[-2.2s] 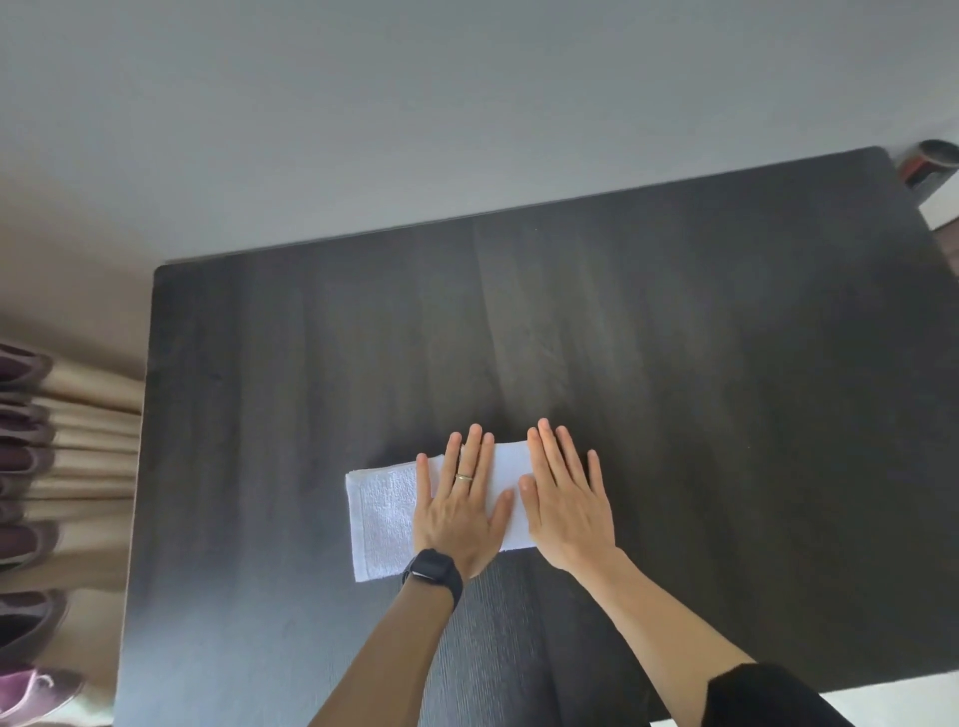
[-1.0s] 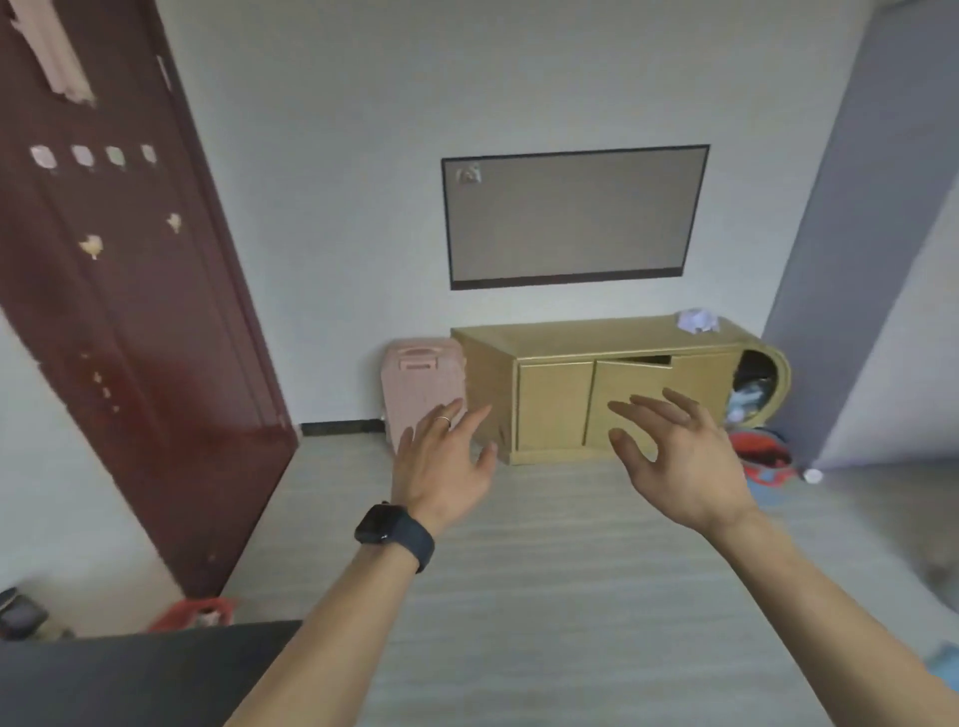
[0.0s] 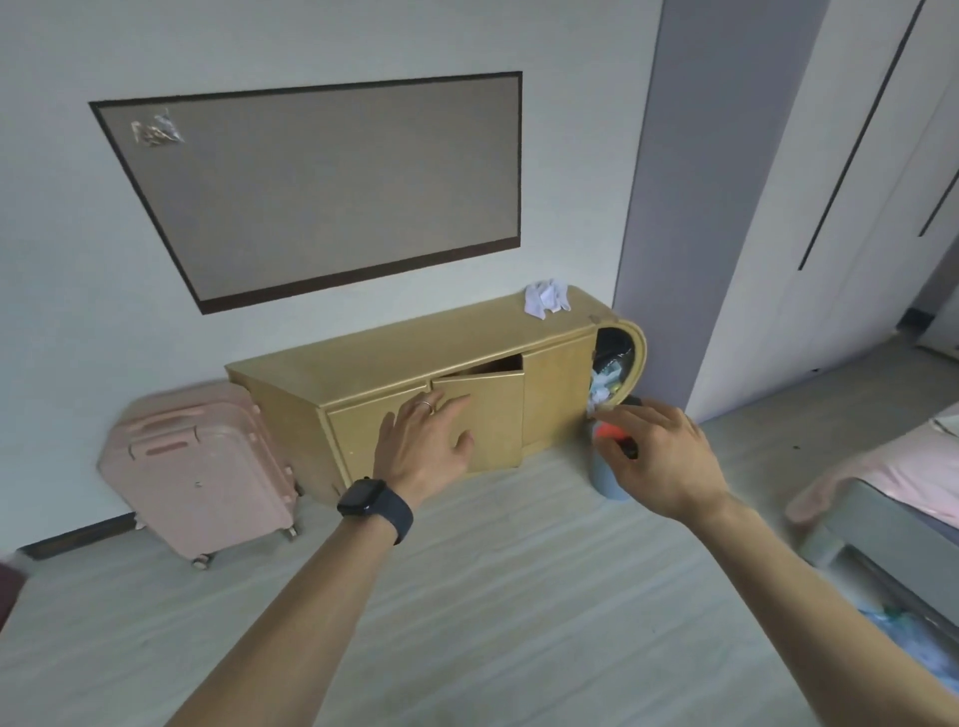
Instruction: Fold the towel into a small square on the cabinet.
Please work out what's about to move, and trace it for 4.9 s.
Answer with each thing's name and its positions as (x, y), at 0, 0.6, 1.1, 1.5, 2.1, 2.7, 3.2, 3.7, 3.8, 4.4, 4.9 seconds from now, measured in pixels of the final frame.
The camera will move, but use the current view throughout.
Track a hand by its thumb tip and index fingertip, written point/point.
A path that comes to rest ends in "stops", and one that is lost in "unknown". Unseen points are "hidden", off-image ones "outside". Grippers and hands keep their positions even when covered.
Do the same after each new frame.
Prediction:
small white towel: (533, 301) (533, 301) (533, 301) (533, 301) (531, 299) (501, 271) (484, 261) (467, 271) (465, 274) (462, 279) (475, 326)
left hand: (469, 430)/(470, 395) (510, 302)/(508, 288) (510, 280)/(507, 271) (500, 295)/(496, 291) (489, 327)/(480, 320) (498, 258)/(489, 258) (462, 252)/(461, 256) (436, 261)/(437, 266) (433, 260)/(435, 265) (436, 293)/(437, 290) (455, 339)/(457, 342)
right hand: (604, 435)/(596, 420) (579, 299)/(579, 296) (553, 283)/(552, 280) (541, 289)/(541, 289) (535, 314)/(536, 312) (503, 255)/(498, 256) (482, 239)/(480, 240) (489, 245)/(490, 249) (490, 250)/(490, 253) (494, 272)/(493, 272) (510, 326)/(511, 331)

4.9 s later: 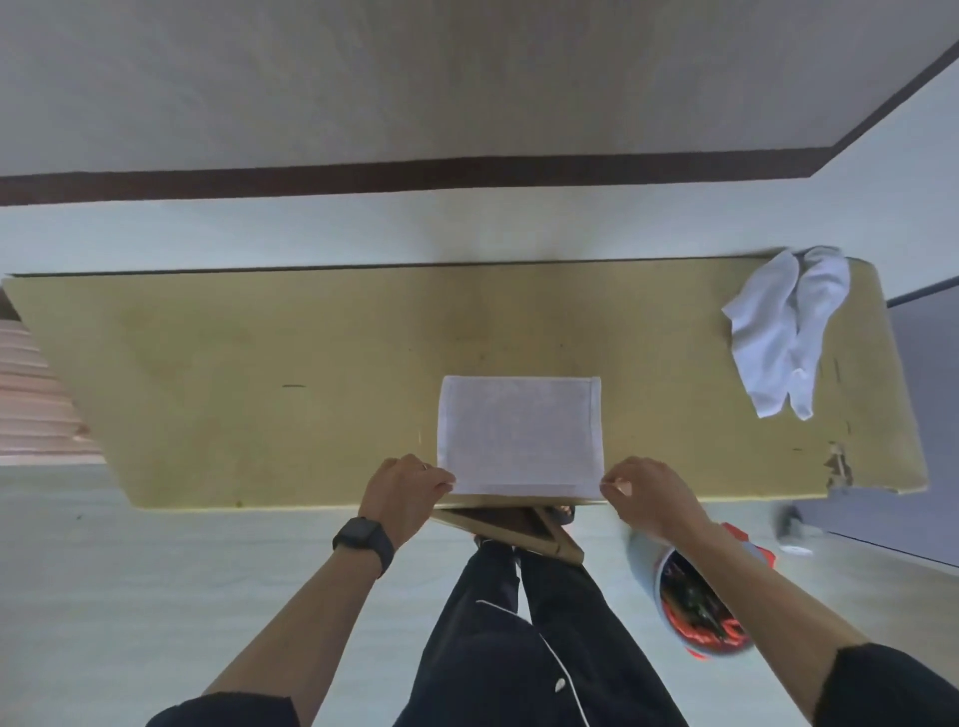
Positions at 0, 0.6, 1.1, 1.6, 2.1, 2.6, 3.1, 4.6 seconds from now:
small white towel: (520, 435) (521, 411) (520, 411) (520, 409) (523, 411) (522, 401) (518, 414) (516, 376)
left hand: (446, 482)/(451, 480) (447, 374)/(454, 371) (449, 374)/(453, 372) (503, 411)/(487, 375) (499, 413)/(473, 375) (517, 370)/(540, 344) (482, 506)/(495, 487) (483, 336)/(487, 338)
right hand: (603, 481)/(601, 485) (595, 378)/(590, 374) (594, 380)/(589, 376) (556, 409)/(569, 378) (552, 411)/(575, 374) (551, 475)/(561, 454) (562, 495)/(549, 483) (546, 342)/(540, 339)

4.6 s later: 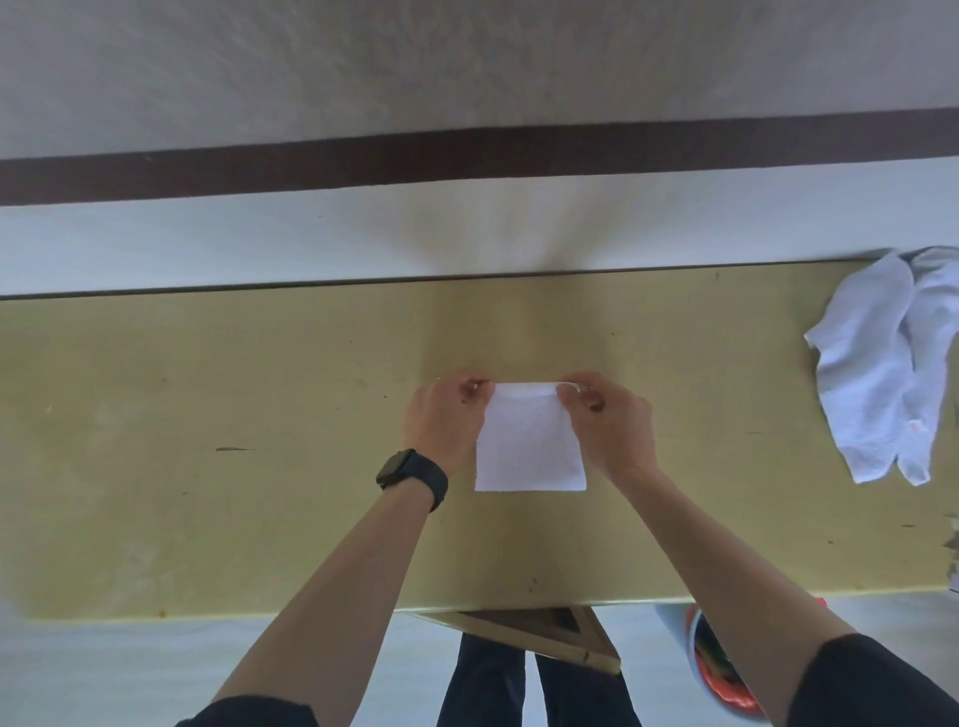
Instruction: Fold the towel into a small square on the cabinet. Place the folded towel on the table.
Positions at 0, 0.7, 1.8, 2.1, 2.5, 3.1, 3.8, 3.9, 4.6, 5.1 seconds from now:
small white towel: (530, 438) (527, 436) (550, 495) (557, 510) (581, 543) hidden hidden hidden hidden hidden
left hand: (485, 380)/(490, 380) (520, 435)/(511, 385) (518, 446)/(500, 446) (528, 462)/(507, 450) (505, 493)/(494, 460) unknown
right hand: (571, 387)/(562, 382) (548, 434)/(564, 386) (592, 476)/(607, 476) (604, 489)/(603, 475) (676, 491)/(663, 473) unknown

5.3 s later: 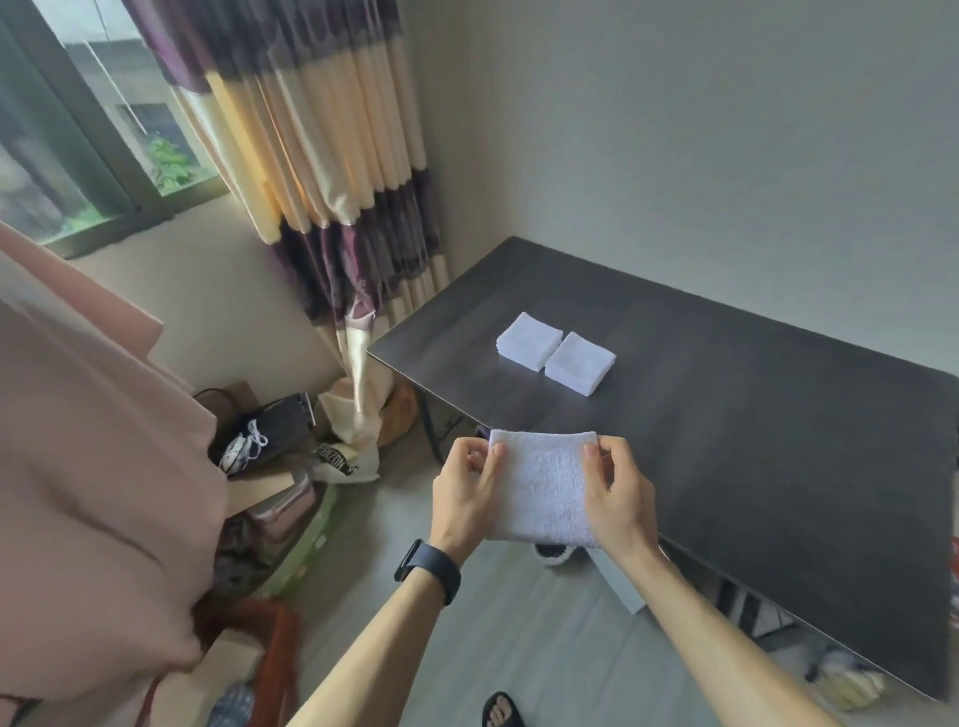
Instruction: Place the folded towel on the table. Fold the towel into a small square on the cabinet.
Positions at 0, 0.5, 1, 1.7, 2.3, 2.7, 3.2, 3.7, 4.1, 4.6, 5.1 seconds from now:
small white towel: (542, 487) (519, 356) (524, 312) (526, 315) (527, 313) (526, 313) (526, 313) (526, 313) hidden hidden hidden
left hand: (499, 442)/(494, 459) (501, 345)/(494, 357) (508, 308)/(508, 312) (517, 310)/(514, 317) (521, 326)/(527, 307) (523, 330)/(529, 315) (524, 327)/(529, 313) (634, 306)/(660, 304) outside unknown
right hand: (592, 449)/(587, 457) (556, 352)/(551, 362) (556, 315)/(553, 325) (557, 324)/(553, 332) (546, 325)/(554, 331) (541, 331)/(557, 332) (541, 327)/(554, 332) (670, 328)/(686, 335) outside unknown

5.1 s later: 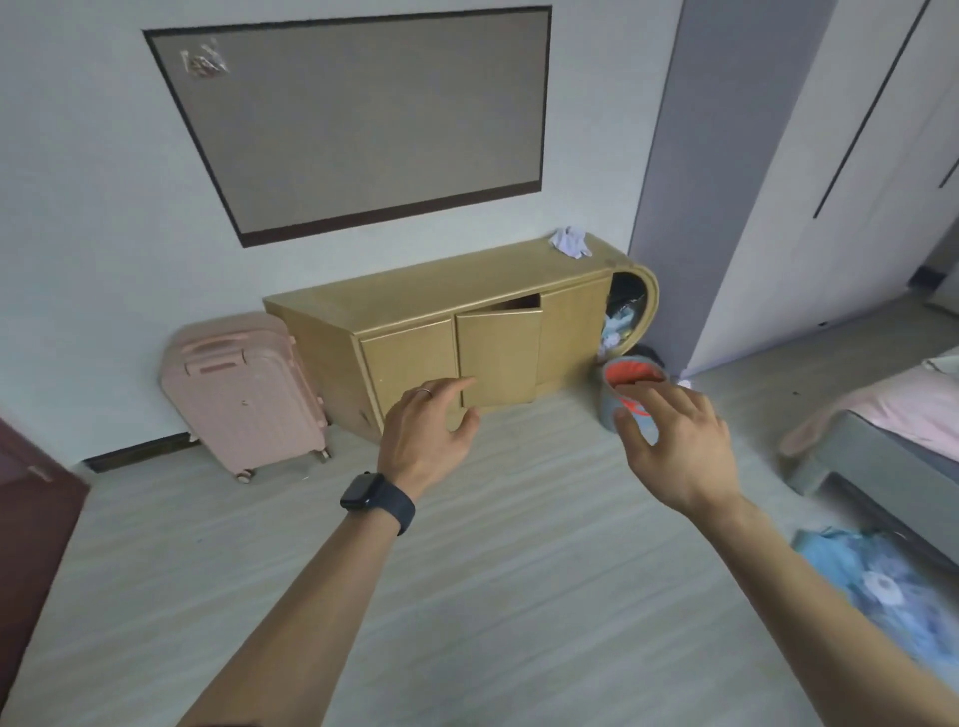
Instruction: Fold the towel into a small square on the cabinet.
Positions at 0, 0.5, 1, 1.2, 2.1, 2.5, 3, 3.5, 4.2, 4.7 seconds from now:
small white towel: (565, 243) (565, 243) (565, 243) (565, 243) (565, 243) (563, 247) (556, 214) (529, 222) (497, 225) (496, 247)
left hand: (474, 408)/(471, 378) (531, 296)/(529, 283) (523, 235)/(520, 226) (518, 222)/(514, 213) (531, 250)/(525, 247) (535, 267)/(526, 262) (532, 233)/(526, 230) (511, 207)/(512, 209) (468, 209)/(467, 212) (481, 261)/(481, 256)
right hand: (625, 413)/(625, 395) (612, 297)/(611, 296) (580, 236)/(580, 231) (568, 227)/(569, 222) (570, 243)/(573, 244) (578, 260)/(576, 260) (555, 207)/(553, 212) (526, 192)/(523, 194) (518, 191)/(517, 194) (529, 238)/(529, 241)

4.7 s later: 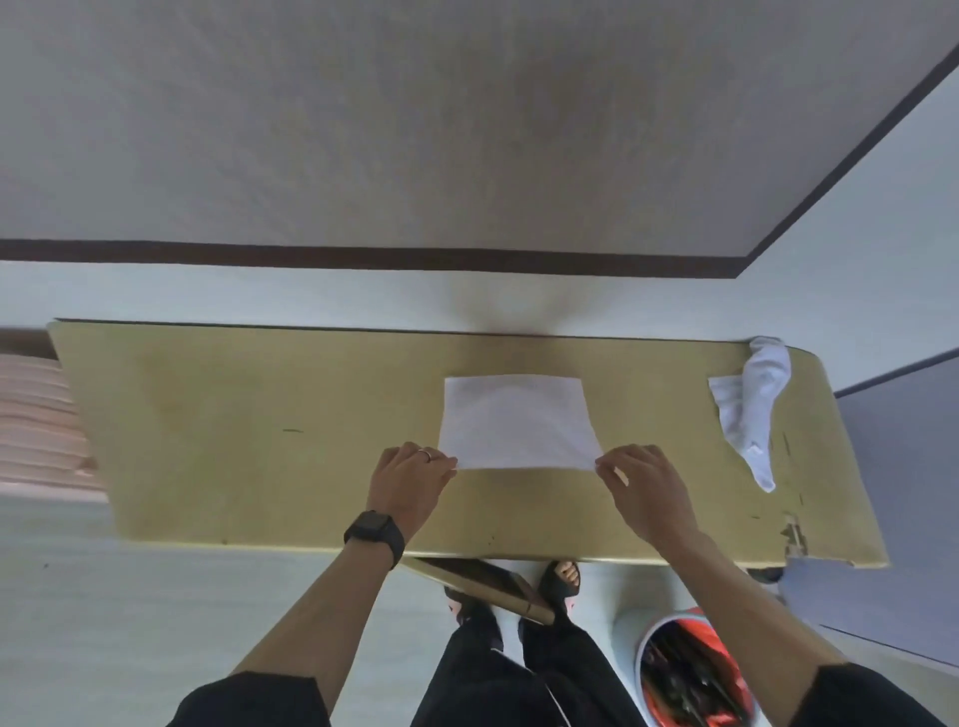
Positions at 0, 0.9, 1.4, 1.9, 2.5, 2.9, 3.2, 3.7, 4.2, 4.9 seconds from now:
small white towel: (518, 423) (510, 481) (510, 478) (510, 477) (508, 478) (497, 477) (498, 476) (506, 473) (516, 475) (514, 474)
left hand: (444, 491)/(449, 479) (446, 441)/(450, 438) (451, 429)/(455, 428) (452, 426)/(455, 426) (446, 427)/(452, 429) (445, 428)/(450, 431) (446, 428)/(450, 430) (474, 431)/(477, 423) (497, 422)/(499, 429) (496, 463)/(479, 428)
right hand: (604, 469)/(601, 468) (576, 447)/(576, 444) (581, 450)/(573, 445) (582, 455)/(573, 447) (577, 456)/(572, 446) (535, 450)/(533, 447) (538, 442)/(537, 445) (550, 443)/(547, 437) (557, 440)/(552, 439) (551, 468)/(562, 439)

